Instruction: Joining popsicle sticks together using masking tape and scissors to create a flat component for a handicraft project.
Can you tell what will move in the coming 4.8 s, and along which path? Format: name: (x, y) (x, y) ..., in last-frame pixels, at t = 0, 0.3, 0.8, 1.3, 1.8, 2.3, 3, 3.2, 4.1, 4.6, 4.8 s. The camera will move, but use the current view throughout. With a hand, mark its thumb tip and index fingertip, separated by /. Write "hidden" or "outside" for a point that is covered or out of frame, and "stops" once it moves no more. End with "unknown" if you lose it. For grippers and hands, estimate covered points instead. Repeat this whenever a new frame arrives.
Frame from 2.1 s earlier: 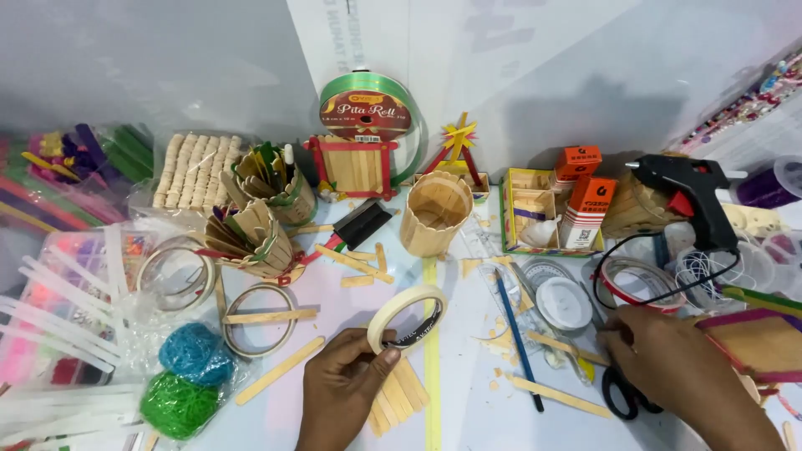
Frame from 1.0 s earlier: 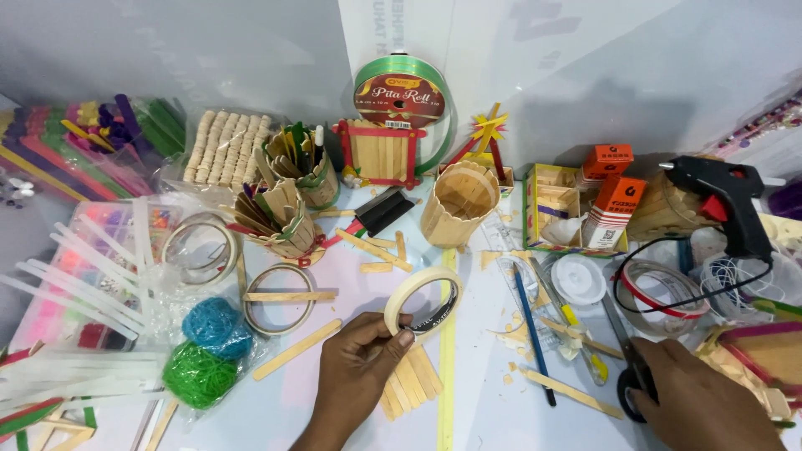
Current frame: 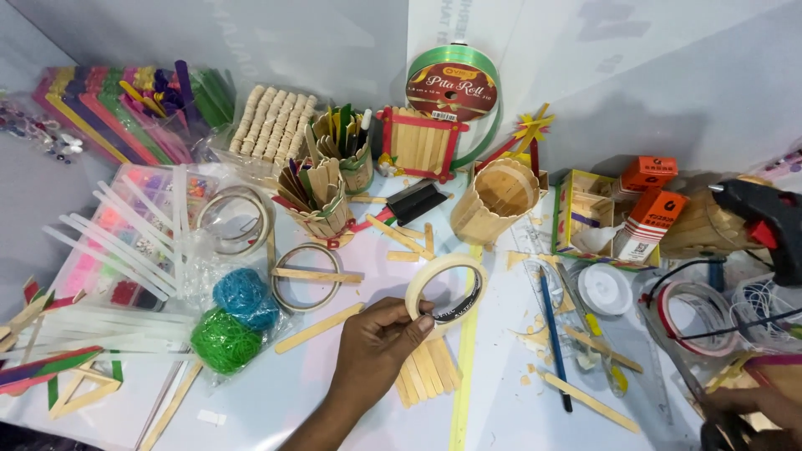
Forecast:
cream masking tape roll: (446, 292) (446, 291) (443, 289) (445, 294) (446, 297) (442, 294) (428, 293) (423, 283) (459, 337) (471, 318) (483, 318)
black-handled scissors: (709, 407) (557, 422) (478, 392) (464, 375) (460, 370) (462, 370) (465, 363) (508, 345) (518, 374) stops
left hand: (430, 324)/(433, 310) (429, 324)/(434, 309) (427, 326)/(431, 315) (428, 330)/(431, 313) (428, 330)/(432, 312) (427, 329)/(429, 312) (405, 309)/(414, 316) (396, 305)/(407, 300) (431, 341)/(431, 308) (410, 329)/(409, 336) (407, 340)/(403, 351)
right hand: (721, 440)/(706, 396) outside/(553, 437) (472, 428)/(477, 399) (464, 419)/(463, 375) (462, 410)/(460, 367) (465, 406)/(461, 368) (457, 396)/(466, 366) (500, 385)/(513, 357) (481, 349)/(461, 336) (501, 346)/(482, 323) (493, 338)/(462, 319)

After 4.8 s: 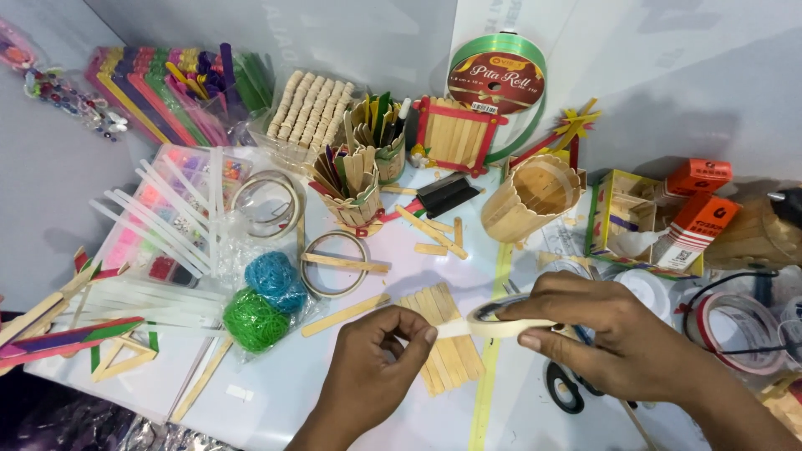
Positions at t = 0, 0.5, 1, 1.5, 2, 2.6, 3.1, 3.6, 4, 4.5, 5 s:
cream masking tape roll: (514, 317) hidden hidden hidden hidden (548, 307) stops
left hand: (431, 333)/(427, 343) (420, 359)/(414, 372) (409, 352)/(404, 368) (410, 353)/(403, 364) (410, 360)/(403, 370) (411, 350)/(401, 364) (409, 349)/(399, 365) (412, 349)/(398, 367) (474, 378)/(460, 333) (450, 398)/(420, 345) (475, 400)/(445, 335)
right hand: (524, 338)/(492, 316) (483, 340)/(503, 346) (484, 320)/(481, 319) (479, 321)/(490, 326) (480, 327)/(486, 325) (486, 320)/(475, 317) (489, 313)/(474, 317) (485, 315)/(472, 317) (480, 319)/(471, 318) stops

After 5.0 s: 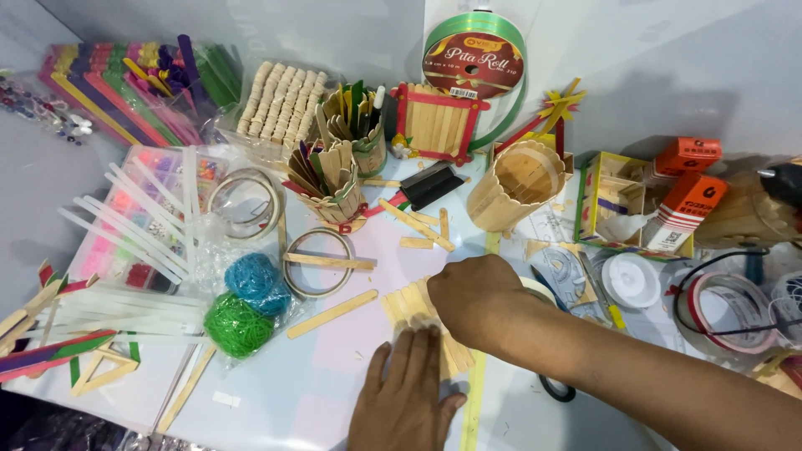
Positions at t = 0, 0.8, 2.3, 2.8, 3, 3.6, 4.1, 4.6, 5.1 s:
cream masking tape roll: (533, 296) (535, 295) (484, 312) (486, 309) (501, 295) (498, 290) (492, 285) stops
black-handled scissors: (553, 382) (553, 382) (553, 382) (553, 382) (553, 382) (550, 346) (579, 369) (522, 391) (485, 366)
left hand: (467, 393)/(434, 330) (447, 404)/(399, 350) (456, 369)/(450, 327) (477, 324)/(473, 308) (476, 321)/(479, 308) (471, 321)/(472, 304) (463, 313)/(461, 294) (463, 313)/(460, 293) (462, 321)/(460, 304)
right hand: (473, 315)/(456, 310) (475, 316)/(458, 310) (496, 321)/(489, 321) (500, 315)/(491, 317) (511, 306)/(512, 249) (558, 392)/(564, 351) (593, 416)/(591, 373) (526, 445)/(532, 397) (490, 413)/(493, 364)

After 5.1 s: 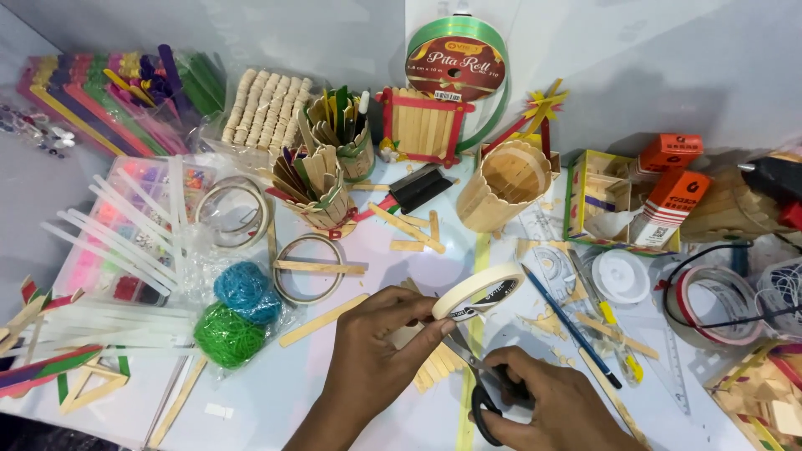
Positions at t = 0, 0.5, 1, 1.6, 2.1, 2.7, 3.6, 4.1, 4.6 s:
cream masking tape roll: (479, 292) (479, 291) (478, 292) (476, 287) (472, 272) (428, 281) (505, 316) (491, 315) hidden
black-handled scissors: (477, 367) (469, 357) (467, 357) (470, 360) (473, 356) (536, 321) (549, 311) stops
left hand: (450, 325)/(448, 307) (451, 322)/(448, 303) (451, 321)/(449, 308) (445, 317)/(446, 300) (443, 306)/(440, 298) (394, 308)/(392, 306) (415, 312)/(422, 307) (433, 325)/(433, 335) (413, 362)/(413, 374)
right hand: (483, 415)/(485, 365) (476, 408)/(479, 361) (474, 397)/(475, 357) (477, 392)/(475, 351) (481, 389)/(478, 352) (536, 359)/(547, 327) (522, 340)/(495, 317) (509, 345)/(483, 315) (462, 348)/(493, 353)

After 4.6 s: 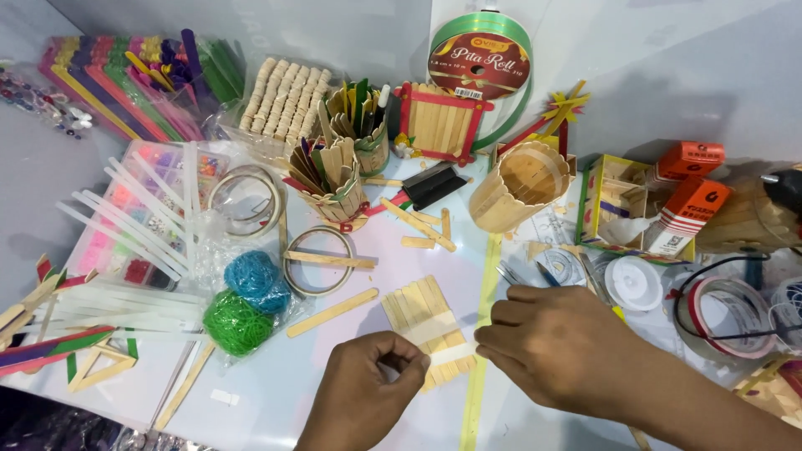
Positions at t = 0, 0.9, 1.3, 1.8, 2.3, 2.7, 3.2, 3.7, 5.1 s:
cream masking tape roll: hidden hidden hidden hidden (552, 323) (552, 322) (551, 322) (551, 322) (504, 304)
left hand: (423, 360)/(423, 372) (407, 368)/(404, 381) (404, 357)/(401, 372) (401, 355)/(399, 369) (405, 354)/(396, 371) (405, 352)/(383, 374) (470, 388)/(455, 336) (446, 405)/(412, 351) (490, 324)/(481, 318)
right hand: (475, 348)/(506, 354) (480, 342)/(499, 345) (495, 323)/(483, 328) (489, 320)/(474, 323) (487, 321)/(472, 326) (485, 322)/(470, 325) (479, 321)/(467, 316) (485, 322)/(468, 319) (497, 317)/(496, 309)

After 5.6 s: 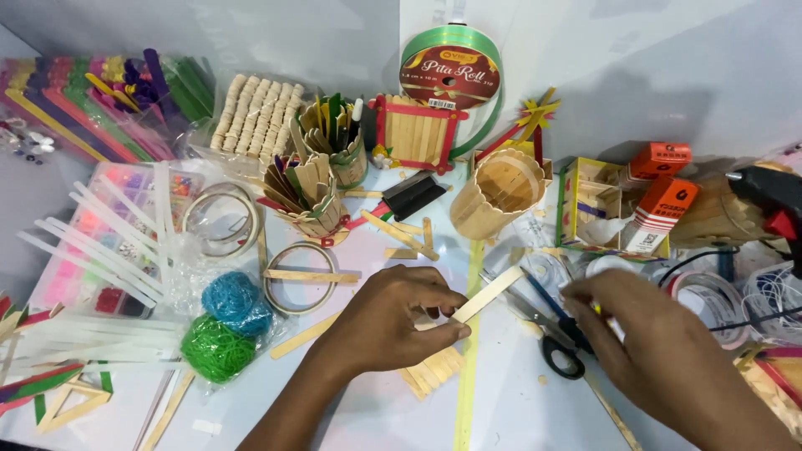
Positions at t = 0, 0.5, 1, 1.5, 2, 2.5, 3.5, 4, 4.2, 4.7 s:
cream masking tape roll: (487, 294) (488, 294) (485, 293) (489, 294) (492, 296) (474, 270) (304, 359) (293, 357) stops
black-handled scissors: (545, 330) (547, 334) (570, 370) (501, 379) (478, 364) (485, 354) (526, 340) stops
white plastic spool: (612, 273) (612, 273) (612, 273) (612, 273) (612, 273) (612, 273) (617, 283) (550, 302) (446, 353) (423, 358)
left hand: (464, 330)/(459, 323) (466, 331)/(471, 316) (458, 332)/(457, 317) (460, 335)/(458, 318) (463, 338)/(455, 320) (456, 321)/(437, 305) (314, 404)/(327, 383) (386, 313)/(382, 290) (385, 306)/(386, 287) (389, 303)/(391, 283)
right hand: (575, 313)/(567, 299) (571, 374)/(568, 324) (591, 421)/(586, 367) (515, 431)/(502, 377) (474, 409)/(473, 364) (481, 393)/(485, 354) (620, 312)/(620, 301) (560, 341)/(555, 330) (470, 386)/(462, 375) (465, 374)/(442, 362)

